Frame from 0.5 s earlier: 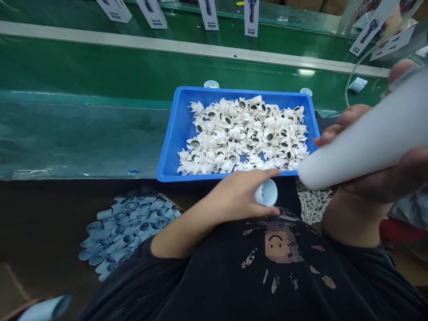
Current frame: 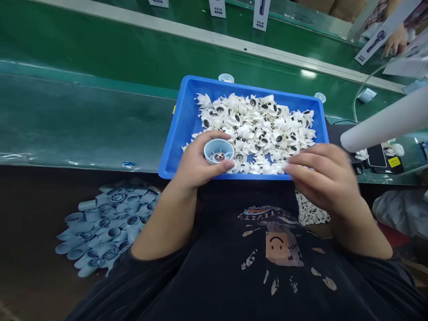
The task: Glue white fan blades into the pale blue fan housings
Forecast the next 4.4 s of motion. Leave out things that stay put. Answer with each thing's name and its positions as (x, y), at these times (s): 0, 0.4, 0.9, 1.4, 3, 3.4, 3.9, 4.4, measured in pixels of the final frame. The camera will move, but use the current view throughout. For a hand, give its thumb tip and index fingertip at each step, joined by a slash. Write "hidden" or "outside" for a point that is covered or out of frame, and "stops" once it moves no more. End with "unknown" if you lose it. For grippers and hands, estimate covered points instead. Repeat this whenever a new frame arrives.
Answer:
pale blue fan housing: (219, 153) (226, 154) (222, 153) (249, 185) (179, 74) stops
white fan blade: hidden hidden (270, 158) (261, 180) hidden hidden hidden hidden
left hand: (235, 164)/(227, 139) (239, 166)/(232, 142) (237, 173)/(220, 137) (258, 197)/(263, 171) (180, 83)/(174, 77) (166, 99)/(169, 92) (242, 168)/(240, 146) (276, 150)/(283, 133)
right hand: (279, 169)/(271, 168) (259, 156)/(258, 160) (274, 161)/(267, 150) (259, 188)/(255, 184) (307, 197)/(299, 200) (308, 193)/(300, 197) (297, 193)/(289, 198) (302, 204)/(295, 207)

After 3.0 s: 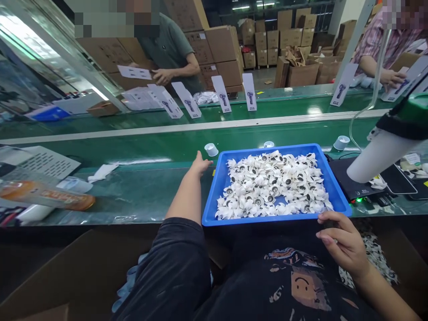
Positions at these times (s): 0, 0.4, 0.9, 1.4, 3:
left hand: (216, 155)/(213, 152) (208, 168)/(210, 163) (262, 210)/(259, 191) (288, 190)/(292, 174) (271, 198)/(272, 174)
right hand: (324, 234)/(317, 238) (322, 229)/(317, 234) (309, 229)/(304, 236) (318, 242)/(314, 247) (316, 240)/(314, 249)

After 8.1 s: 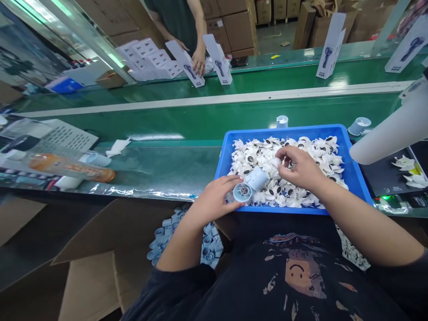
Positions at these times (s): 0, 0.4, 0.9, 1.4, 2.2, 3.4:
pale blue fan housing: (242, 192) (235, 158) (270, 166) (268, 166) (285, 191) (277, 215)
white fan blade: (288, 163) (282, 155) (280, 166) (274, 166) hidden hidden
left hand: (241, 202)/(244, 182) (241, 168)/(248, 149) (276, 176)/(277, 160) (276, 174)/(275, 156) (284, 197)/(283, 182) (285, 226)/(286, 202)
right hand: (280, 167)/(277, 161) (285, 156)/(280, 153) (275, 169)/(271, 167) (272, 170)/(267, 166) (285, 194)/(284, 198) (281, 215)/(282, 213)

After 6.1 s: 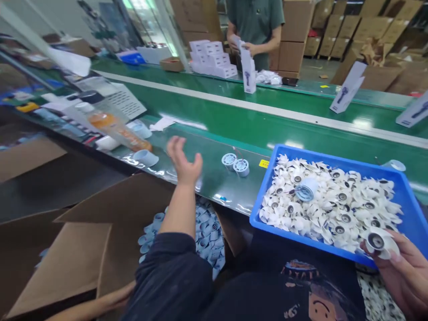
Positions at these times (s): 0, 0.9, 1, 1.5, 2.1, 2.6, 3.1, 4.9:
pale blue fan housing: (307, 189) (347, 241) (350, 255) (367, 300) (352, 296) (349, 281) (350, 284) hidden
white fan blade: (379, 243) (401, 284) (384, 281) hidden hidden (352, 280) (349, 282) hidden
left hand: (197, 154)/(184, 138) (329, 248)/(356, 231) (334, 264)/(366, 244) outside/(368, 286) outside/(358, 280) (360, 317)/(352, 262) (360, 315)/(354, 261) unknown
right hand: (383, 250)/(376, 232) (407, 294)/(398, 273) (398, 292)/(382, 272) (355, 299)/(346, 292) (357, 295)/(353, 303) (388, 314)/(366, 303) outside/(360, 290) (359, 232)/(332, 240)

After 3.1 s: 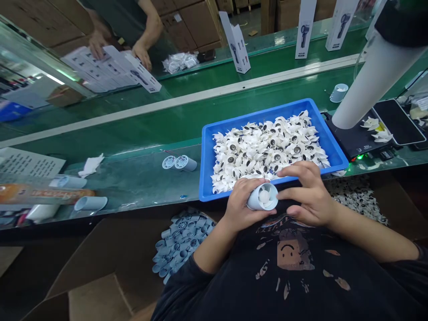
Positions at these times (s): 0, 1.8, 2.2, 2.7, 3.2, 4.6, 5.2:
white glue dispenser with green cap: (374, 67) (374, 67) (374, 67) (374, 67) (383, 67) (372, 124) (373, 129)
pale blue fan housing: (263, 197) hidden (270, 188) (217, 170) (229, 175) (296, 205) (295, 207)
right hand: (285, 216)/(270, 197) (278, 160)/(259, 176) (276, 163)/(256, 177) (276, 162)/(266, 154) (392, 63)/(368, 48) unknown

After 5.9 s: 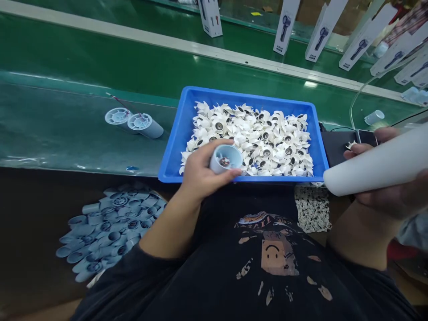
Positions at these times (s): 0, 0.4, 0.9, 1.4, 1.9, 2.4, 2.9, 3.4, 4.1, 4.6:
white glue dispenser with green cap: (385, 165) (417, 106) stops
pale blue fan housing: (226, 160) (219, 156) (235, 173) (247, 196) (246, 193) (248, 198) (249, 203) (248, 192) (231, 157) hidden
white fan blade: hidden hidden (280, 161) (253, 197) hidden hidden hidden hidden (235, 156) hidden
left hand: (246, 172)/(237, 147) (228, 162)/(228, 143) (249, 185)/(241, 158) (261, 205)/(259, 182) (256, 200)/(258, 180) (254, 203)/(258, 186) (261, 207)/(259, 189) (258, 197)/(254, 178) (242, 165)/(238, 138) (238, 84)/(231, 75)
right hand: (320, 168)/(322, 137) (285, 158)/(281, 154) (276, 164)/(271, 155) (251, 199)/(249, 198) (247, 194)/(248, 195) (253, 197)/(252, 199) (248, 200)/(251, 201) (249, 192)/(249, 192) (292, 214)/(284, 182) (316, 221)/(306, 212)

